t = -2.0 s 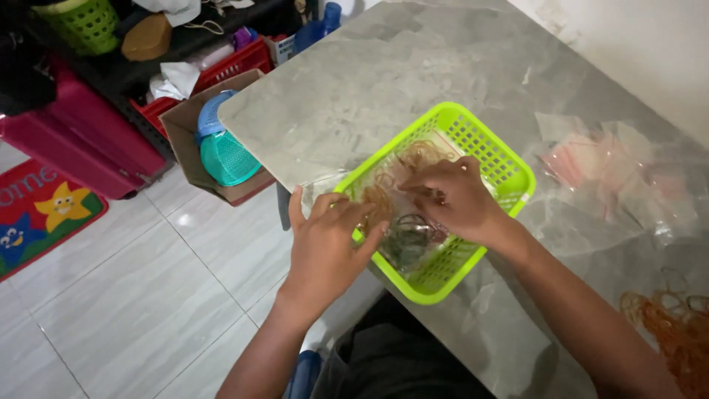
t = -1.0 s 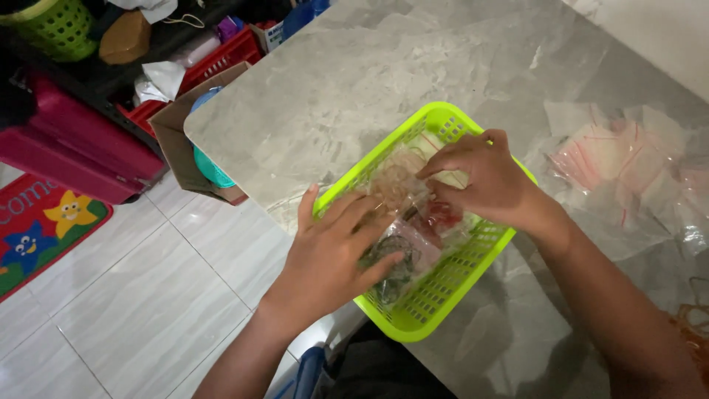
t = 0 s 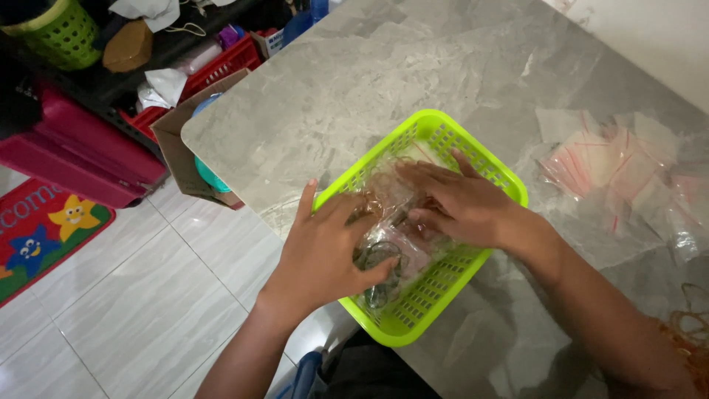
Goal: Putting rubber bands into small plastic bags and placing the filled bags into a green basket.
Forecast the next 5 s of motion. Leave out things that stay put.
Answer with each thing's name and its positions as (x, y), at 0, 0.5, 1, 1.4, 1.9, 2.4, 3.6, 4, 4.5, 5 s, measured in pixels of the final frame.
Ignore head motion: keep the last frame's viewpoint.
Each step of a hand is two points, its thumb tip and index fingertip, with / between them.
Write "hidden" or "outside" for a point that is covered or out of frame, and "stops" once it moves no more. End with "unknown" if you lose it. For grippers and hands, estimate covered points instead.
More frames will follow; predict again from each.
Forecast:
small bag of orange rubber bands: (387, 193) (390, 188) (388, 190) (392, 188) (397, 185) (400, 184) (391, 193) (398, 191) stops
small bag of red rubber bands: hidden (436, 207) (449, 207) (445, 203) (441, 205) (455, 205) hidden (463, 192) stops
left hand: (392, 262)/(383, 213) (398, 258)/(388, 214) (403, 257)/(393, 209) (409, 261)/(397, 215) (412, 260)/(402, 216) (430, 267)/(414, 231) (451, 309)/(439, 244) (557, 389)/(573, 321) (570, 300)/(560, 252) (588, 259)/(583, 225)
right hand: (416, 212)/(400, 168) (424, 197)/(410, 164) (443, 225)/(440, 203) (448, 222)/(436, 218) (428, 246)/(419, 220) (454, 227)/(448, 211) (444, 237)/(432, 218) (547, 234)/(552, 198) (582, 246)/(599, 219) (592, 246)/(597, 237)

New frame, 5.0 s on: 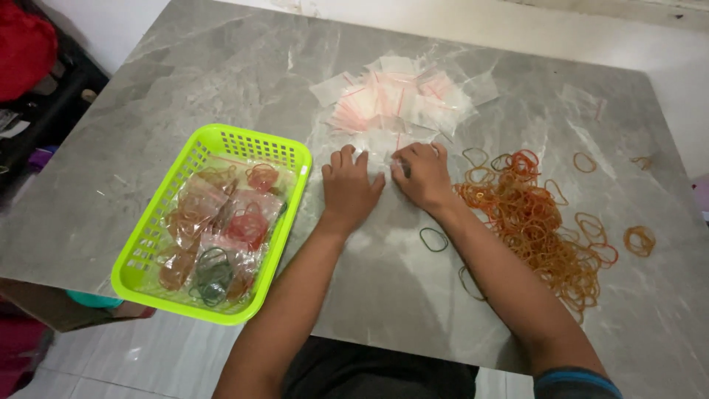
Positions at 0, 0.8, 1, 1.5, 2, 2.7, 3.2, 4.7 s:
small clear zip bag: (382, 151) (393, 158) (394, 157) (412, 150) (465, 220) (455, 213) (454, 216) (473, 224)
left hand: (382, 176)/(365, 155) (382, 178)/(377, 173) (380, 177)/(378, 177) (395, 182)/(390, 167) (467, 219)/(442, 235) (447, 214)/(446, 219) (453, 220)/(442, 224) (476, 253)/(480, 204)
right hand: (393, 166)/(395, 158) (400, 167)/(407, 152) (401, 168)/(403, 153) (419, 156)/(418, 153) (457, 228)/(457, 223) (451, 229)/(453, 217) (452, 226)/(448, 218) (472, 232)/(471, 224)

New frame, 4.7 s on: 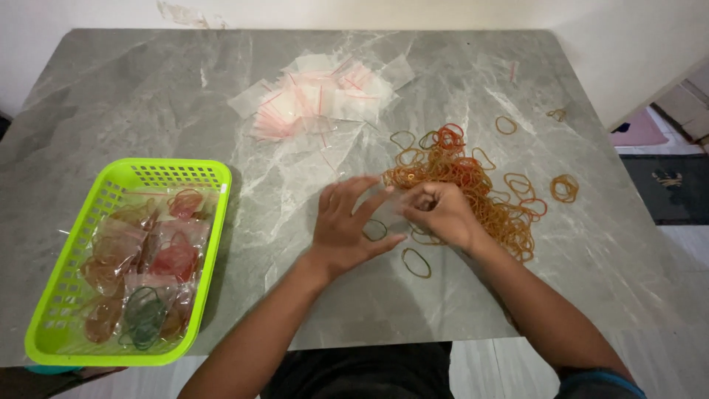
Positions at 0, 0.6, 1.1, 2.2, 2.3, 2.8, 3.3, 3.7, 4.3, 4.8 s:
small clear zip bag: (394, 207) (390, 217) (378, 216) (363, 204) (358, 202) (363, 200) (363, 203) (381, 226) (390, 236) (400, 240)
pile of orange and red rubber bands: (462, 183) (462, 183) (456, 193) (458, 197) (458, 197) (459, 192) (460, 189) (459, 187) (468, 200) (460, 190)
dark green rubber band: (374, 229) (374, 229) (374, 229) (374, 229) (381, 222) (415, 183) (407, 191) stops
olive green rubber band: (417, 263) (417, 263) (417, 263) (417, 263) (417, 263) (417, 263) (416, 261) (416, 244) stops
left hand: (403, 235)/(393, 187) (401, 248)/(400, 196) (400, 237)/(384, 192) (383, 212)/(364, 176) (382, 210)/(361, 173) (384, 212)/(365, 177) (386, 213)/(369, 179) (403, 244)/(394, 200) (409, 253)/(400, 213) (417, 255)/(409, 218)
right hand: (402, 214)/(401, 207) (389, 228)/(398, 231) (427, 187)/(448, 145) (373, 252)/(367, 217) (365, 267)/(365, 245) (429, 200)/(422, 191) (422, 260)/(421, 255) (453, 212)/(454, 209) (493, 318)/(519, 244) (455, 234)/(479, 180)

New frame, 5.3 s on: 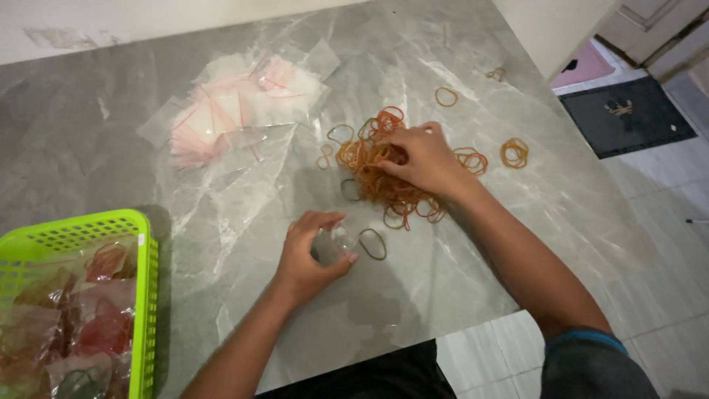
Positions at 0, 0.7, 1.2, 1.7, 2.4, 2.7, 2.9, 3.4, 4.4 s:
small clear zip bag: (333, 243) (327, 235) (323, 234) (310, 236) (309, 243) (312, 244) (317, 243) (336, 248) (323, 233)
brown rubber band: hidden (374, 210) (369, 209) (359, 220) (352, 220) (349, 246) (347, 236) hidden hidden
left hand: (357, 256)/(343, 216) (351, 245)/(335, 208) (346, 245)/(332, 207) (301, 220)/(326, 204) (289, 226)/(338, 220) (298, 225)/(341, 224) (311, 219)/(344, 225) (346, 232)/(348, 251) (311, 216)/(339, 215)
right hand: (374, 171)/(377, 147) (392, 221)/(389, 207) (380, 225)/(384, 216) (368, 216)/(361, 212) (368, 199)/(360, 192) (354, 250)/(352, 258) (364, 236)/(367, 249) (352, 240)/(337, 250) (365, 240)/(364, 228)

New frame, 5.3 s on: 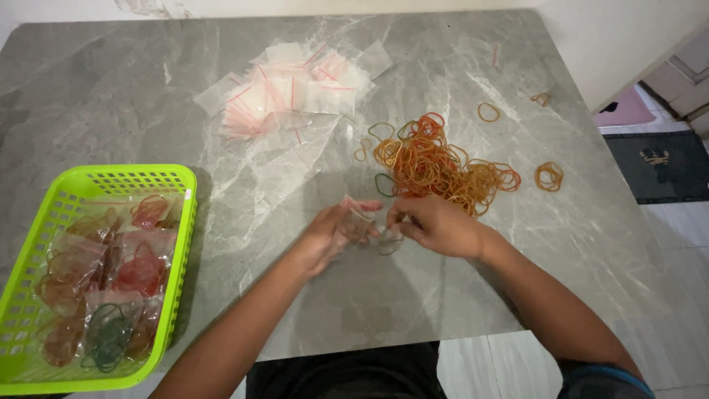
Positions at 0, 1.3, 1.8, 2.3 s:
small clear zip bag: (357, 223) (355, 230) (363, 224) (374, 236)
left hand: (347, 199)/(377, 210) (354, 211)/(379, 227) (356, 201)/(379, 215) (400, 227)/(384, 248)
right hand: (395, 223)/(390, 222) (376, 245)/(384, 254) (404, 212)/(394, 216) (385, 243)/(370, 248)

